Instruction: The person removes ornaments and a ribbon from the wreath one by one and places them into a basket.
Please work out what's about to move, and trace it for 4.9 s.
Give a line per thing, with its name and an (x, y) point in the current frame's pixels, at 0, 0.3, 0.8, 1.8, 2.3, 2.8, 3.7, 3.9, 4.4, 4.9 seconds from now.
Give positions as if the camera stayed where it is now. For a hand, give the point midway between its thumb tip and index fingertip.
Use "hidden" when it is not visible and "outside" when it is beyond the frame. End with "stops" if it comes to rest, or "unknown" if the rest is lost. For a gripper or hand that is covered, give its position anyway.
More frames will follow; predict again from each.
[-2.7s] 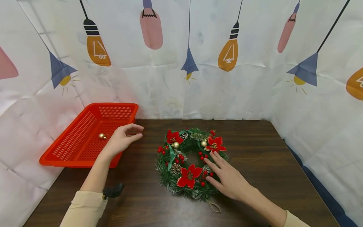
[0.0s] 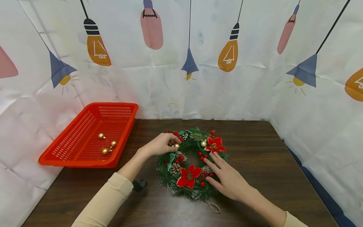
small gold ball ornament: (176, 146) (176, 146) (175, 143) (164, 140) (160, 142) (155, 143) (147, 146) (145, 145) (134, 141) (128, 141)
small gold ball ornament: (203, 144) (203, 144) (203, 144) (203, 144) (203, 144) (203, 144) (203, 144) (203, 144) (201, 145) (194, 144)
green satin ribbon: (172, 156) (172, 156) (172, 156) (172, 156) (172, 156) (172, 156) (172, 156) (172, 156) (171, 157) (183, 175)
left hand: (173, 148) (174, 147) (172, 144) (160, 141) (156, 143) (151, 146) (142, 149) (139, 148) (129, 143) (122, 142)

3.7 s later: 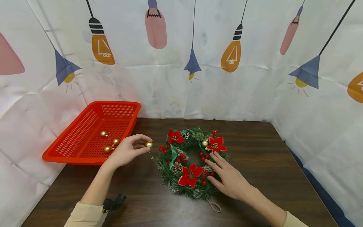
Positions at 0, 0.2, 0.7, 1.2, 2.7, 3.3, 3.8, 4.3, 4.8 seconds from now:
small gold ball ornament: (149, 144) (147, 144) (137, 139) (131, 139) (112, 136) (110, 154) stops
small gold ball ornament: (205, 144) (205, 144) (203, 144) (196, 143) (187, 149) stops
green Christmas wreath with red flowers: (193, 162) (193, 162) (192, 163) (194, 166) (196, 171) stops
green satin ribbon: (174, 153) (174, 153) (173, 156) (184, 173) (174, 164) stops
left hand: (145, 147) (142, 146) (131, 141) (124, 140) (105, 136) (102, 136) (112, 136) (126, 135) (147, 139)
right hand: (201, 170) (203, 172) (210, 176) (219, 154) (213, 162) (208, 165) stops

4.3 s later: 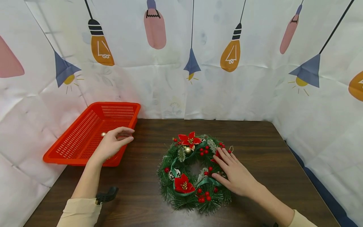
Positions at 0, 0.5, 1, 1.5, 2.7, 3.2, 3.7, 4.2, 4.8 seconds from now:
small gold ball ornament: (188, 150) (188, 150) (188, 150) (188, 150) (187, 148) (187, 148) (186, 148) (186, 143) (181, 133)
left hand: (126, 136) (147, 139) (162, 141) (175, 142) (183, 146) (184, 149) (183, 152) (183, 146) (178, 135)

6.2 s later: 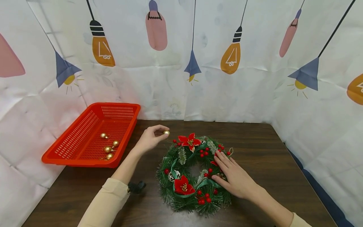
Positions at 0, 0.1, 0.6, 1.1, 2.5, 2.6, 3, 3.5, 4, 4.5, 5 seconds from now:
small gold ball ornament: (167, 133) (165, 132) (156, 130) (146, 129) (113, 130) (110, 130) (107, 131) hidden hidden hidden hidden
left hand: (163, 133) (161, 133) (152, 131) (142, 129) (106, 129) (104, 130) (101, 131) (105, 132) (114, 135) (126, 140) (140, 146)

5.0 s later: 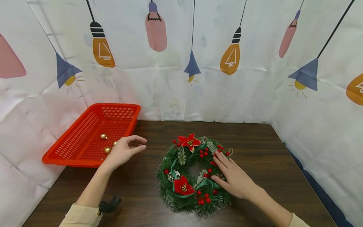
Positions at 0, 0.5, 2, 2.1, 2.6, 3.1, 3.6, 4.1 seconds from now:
green satin ribbon: (173, 166) (173, 166) (173, 166) (173, 166) (173, 163) (172, 162) (169, 158) (163, 153)
left hand: (139, 146) (155, 154) (169, 165) (169, 165) (169, 165) (168, 163) (164, 159) (158, 154)

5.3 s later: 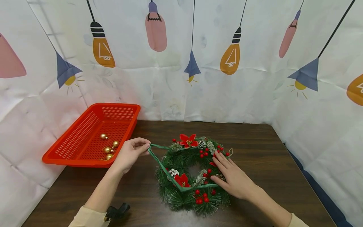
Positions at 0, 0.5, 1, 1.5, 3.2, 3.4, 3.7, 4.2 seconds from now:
green satin ribbon: (150, 146) (140, 141) (135, 138) (121, 130) (59, 82) (53, 78) (49, 76) (84, 100)
left hand: (143, 146) (133, 141) (129, 137) (114, 128) (46, 74) (39, 70) (35, 68) (60, 89)

